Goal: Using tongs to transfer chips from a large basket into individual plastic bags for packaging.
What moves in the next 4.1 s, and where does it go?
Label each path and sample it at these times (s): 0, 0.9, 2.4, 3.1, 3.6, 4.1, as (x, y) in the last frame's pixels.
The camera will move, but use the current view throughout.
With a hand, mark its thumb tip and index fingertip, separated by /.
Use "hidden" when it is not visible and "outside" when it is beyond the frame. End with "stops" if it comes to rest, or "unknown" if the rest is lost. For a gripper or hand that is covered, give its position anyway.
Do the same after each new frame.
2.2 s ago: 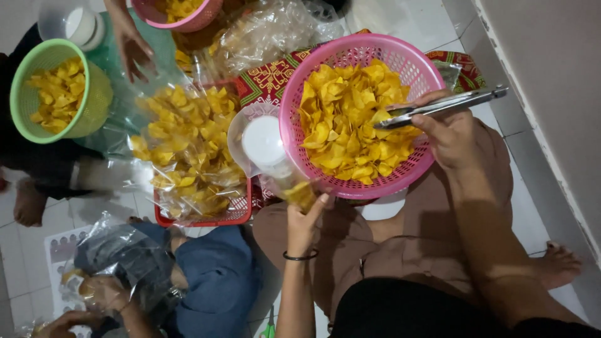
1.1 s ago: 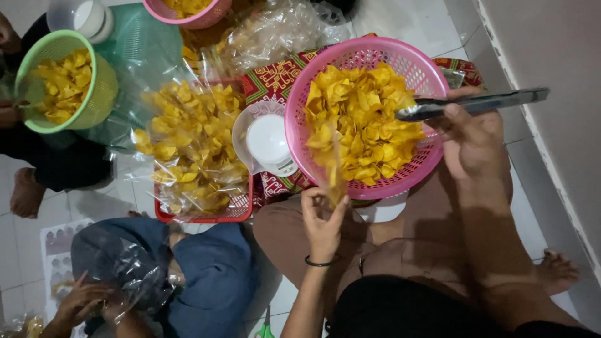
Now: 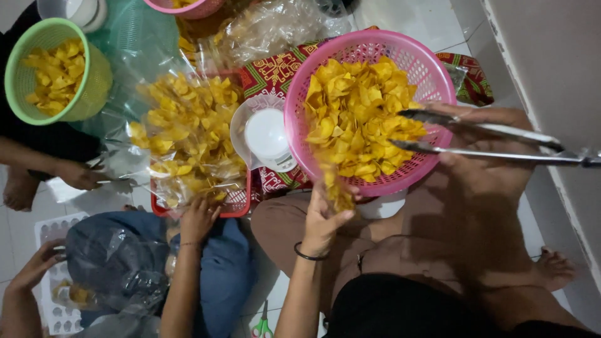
metal tongs: (488, 143) (390, 131) (499, 120) (436, 130) (434, 119) (421, 127)
small clear bag of chips: (335, 186) (333, 199) (349, 166) (325, 140) (321, 152) (183, 196)
left hand: (353, 215)/(337, 170) (343, 202)/(323, 169) (364, 200)/(343, 169) (321, 124)/(315, 116) (321, 140)/(313, 126) (154, 190)/(159, 182)
right hand: (440, 157)/(471, 117) (373, 144)/(376, 130) (455, 129)/(471, 109) (406, 129)/(429, 111) (408, 127)/(447, 98) (399, 133)/(407, 118)

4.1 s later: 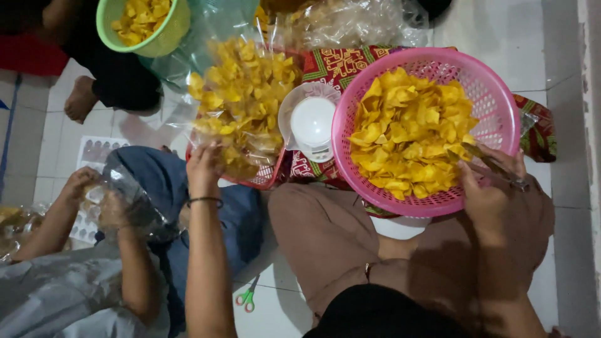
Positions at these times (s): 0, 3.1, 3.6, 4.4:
left hand: (210, 146)/(216, 141) (468, 155)/(478, 111) (444, 161)/(455, 123) (470, 141)/(457, 98)

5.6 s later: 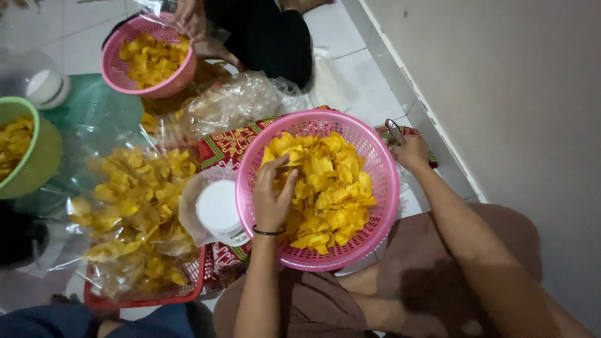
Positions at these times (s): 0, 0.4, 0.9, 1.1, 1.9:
metal tongs: (395, 133) (394, 132) (443, 101) (442, 107) (424, 172)
empty clear plastic bag: hidden hidden (404, 114) (384, 129) (337, 181)
left hand: (297, 172)/(288, 157) (287, 165)/(276, 149) (317, 158)/(303, 135) (359, 166)/(327, 122) (313, 166)/(316, 160)
right hand: (394, 149)/(397, 150) (399, 148)/(401, 138) (424, 117)/(432, 111) (412, 115)/(420, 110) (396, 174)/(394, 157)

